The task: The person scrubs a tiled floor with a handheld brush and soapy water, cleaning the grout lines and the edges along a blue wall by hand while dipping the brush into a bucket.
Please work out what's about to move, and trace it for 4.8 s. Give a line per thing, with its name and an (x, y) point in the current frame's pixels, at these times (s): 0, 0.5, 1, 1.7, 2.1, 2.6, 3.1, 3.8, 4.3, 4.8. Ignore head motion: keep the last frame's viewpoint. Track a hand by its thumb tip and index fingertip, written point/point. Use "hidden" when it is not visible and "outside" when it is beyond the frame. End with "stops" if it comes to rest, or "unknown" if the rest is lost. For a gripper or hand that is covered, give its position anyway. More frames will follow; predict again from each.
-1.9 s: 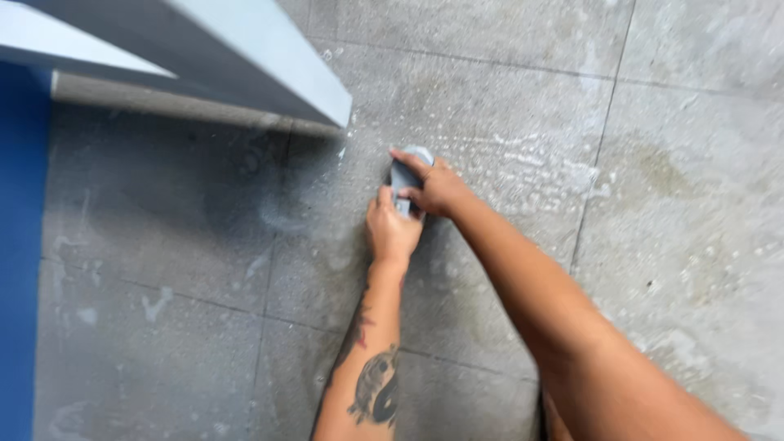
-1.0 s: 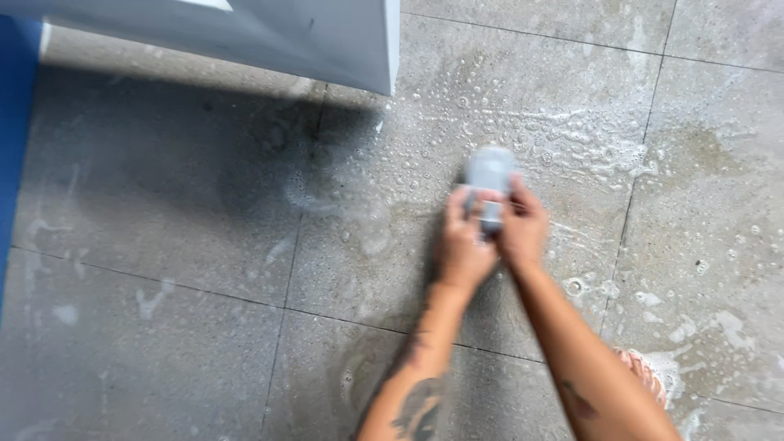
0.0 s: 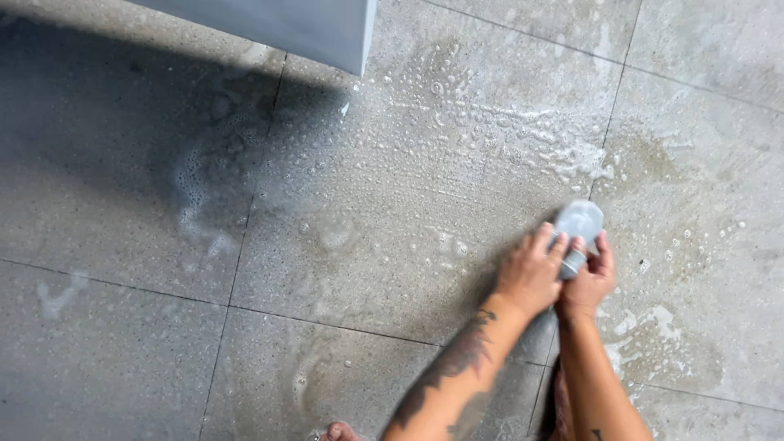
gray handheld scrub brush: (576, 233) (254, 192) (553, 231) (535, 235) (568, 255) (238, 239) (555, 264) (272, 243) (526, 270) (407, 274)
left hand: (560, 287)/(567, 242) (265, 249)/(244, 227) (541, 276)/(548, 240) (529, 265)/(509, 244) (563, 275)/(548, 263) (241, 282)/(223, 256) (536, 287)/(541, 260) (262, 270)/(249, 241) (518, 297)/(509, 269) (392, 296)/(383, 271)
right hand: (579, 245)/(603, 236) (263, 215)/(282, 169) (548, 263)/(577, 241) (539, 246)/(552, 245) (578, 262)/(593, 259) (258, 266)/(264, 225) (560, 292)/(552, 288) (282, 256)/(298, 250) (531, 288)/(539, 298) (410, 295)/(421, 294)

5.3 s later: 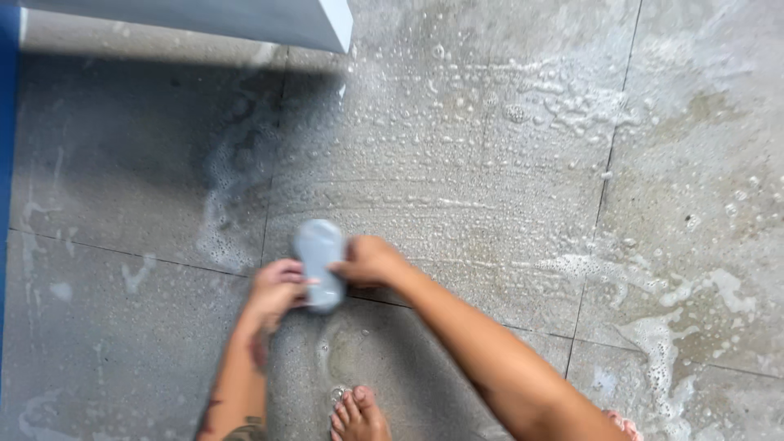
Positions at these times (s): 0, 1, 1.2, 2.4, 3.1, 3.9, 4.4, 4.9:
gray handheld scrub brush: (320, 263) (553, 251) (550, 252) (565, 255) (542, 240) (421, 244) (420, 258) (417, 247)
left hand: (318, 291)/(309, 274) (364, 292)/(321, 265) (284, 314)/(252, 317) (222, 153)/(185, 154) (476, 261)/(494, 231) (246, 408)/(215, 424) (424, 350)/(416, 341) (418, 332)/(424, 312)
right hand: (330, 275)/(349, 271) (566, 265)/(575, 268) (565, 263)/(582, 271) (578, 268)/(577, 270) (552, 250)/(559, 252) (431, 255)/(446, 255) (425, 267)/(441, 261) (423, 253)/(434, 238)

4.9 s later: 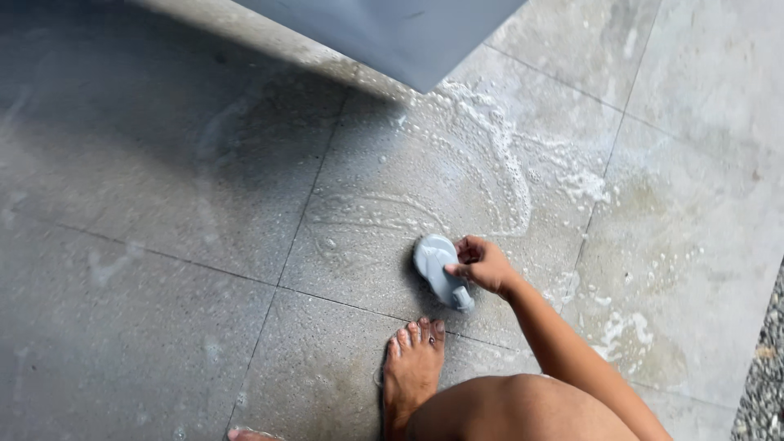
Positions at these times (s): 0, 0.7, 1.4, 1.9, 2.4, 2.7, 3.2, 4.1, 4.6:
gray handheld scrub brush: (441, 271) (365, 219) (577, 186) (456, 160) (467, 176) (610, 238) (410, 156) (597, 254) (337, 188)
left hand: (433, 348)/(437, 330) (363, 236)/(340, 226) (585, 196)/(575, 163) (443, 179)/(434, 148) (467, 197)/(445, 167) (610, 246)/(607, 220) (394, 183)/(395, 179) (592, 264)/(591, 234) (325, 212)/(305, 183)
right hand: (447, 277)/(456, 265) (374, 235)/(389, 224) (571, 213)/(597, 199) (463, 177)/(477, 161) (476, 199)/(485, 178) (605, 269)/(613, 259) (424, 178)/(424, 167) (591, 268)/(595, 278) (357, 192)/(364, 197)

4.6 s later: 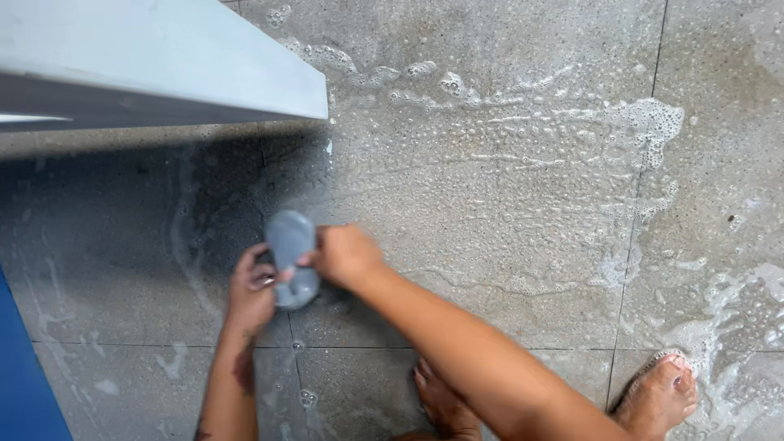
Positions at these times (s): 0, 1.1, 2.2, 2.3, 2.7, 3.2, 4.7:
gray handheld scrub brush: (293, 256) (337, 185) (485, 90) (392, 104) (279, 175) (654, 178) (551, 219)
left hand: (295, 281)/(271, 253) (337, 227)/(310, 181) (472, 125)/(460, 97) (394, 145)/(377, 117) (276, 200)/(257, 184) (636, 204)/(628, 170) (537, 250)/(532, 194)
right hand: (301, 268)/(319, 258) (343, 193)/(360, 179) (495, 112)/(519, 75) (404, 122)/(412, 86) (298, 203)/(286, 157) (638, 217)/(688, 177) (563, 234)/(573, 232)

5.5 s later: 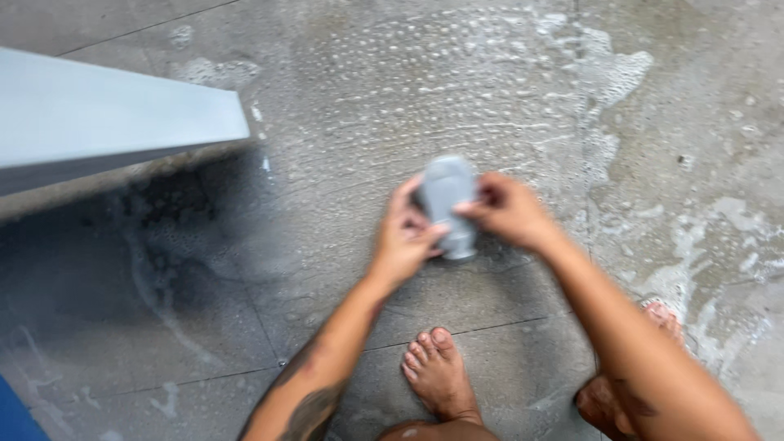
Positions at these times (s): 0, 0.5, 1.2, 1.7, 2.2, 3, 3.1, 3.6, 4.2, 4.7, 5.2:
gray handheld scrub brush: (450, 205) (561, 179) (511, 173) (534, 158) (532, 162) (375, 259) (379, 273) (306, 308) (322, 248) (238, 256) (250, 248)
left hand: (448, 236)/(417, 185) (548, 202)/(534, 154) outside outside outside outside outside outside outside outside (199, 390)/(202, 388)
right hand: (458, 214)/(470, 204) (555, 196)/(569, 197) (518, 182)/(526, 173) (549, 160)/(557, 171) (528, 189)/(575, 172) (372, 294)/(410, 256) (369, 307)/(409, 273) (265, 366)/(260, 381) (299, 239)/(343, 241) (215, 256)/(253, 228) (231, 244)/(258, 219)

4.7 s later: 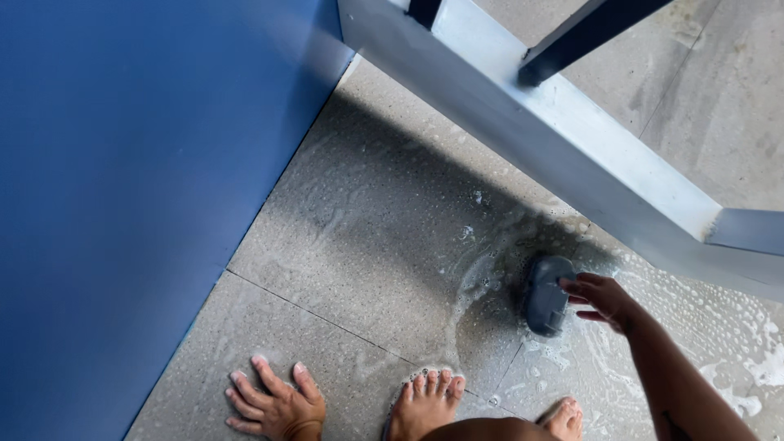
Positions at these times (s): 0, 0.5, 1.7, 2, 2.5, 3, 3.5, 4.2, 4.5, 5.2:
gray handheld scrub brush: (549, 294) (545, 292) (503, 283) (517, 256) (523, 196) (383, 104) (586, 250) (351, 122) (463, 176) (443, 204)
left hand: (299, 373)/(255, 366) (452, 368)/(441, 366) (449, 371)/(445, 365) (516, 279)/(500, 243) (525, 208)/(515, 189) (377, 124)/(368, 89) (573, 256)/(584, 232) (346, 168)/(332, 145) (453, 222)/(454, 206) (431, 250)/(428, 237)
right hand: (565, 290)/(568, 284) (563, 286)/(557, 277) (505, 298)/(514, 259) (518, 263)/(541, 256) (531, 214)/(543, 201) (394, 132)/(411, 101) (566, 269)/(606, 258) (347, 152)/(384, 118) (465, 207)/(497, 171) (446, 231)/(472, 196)

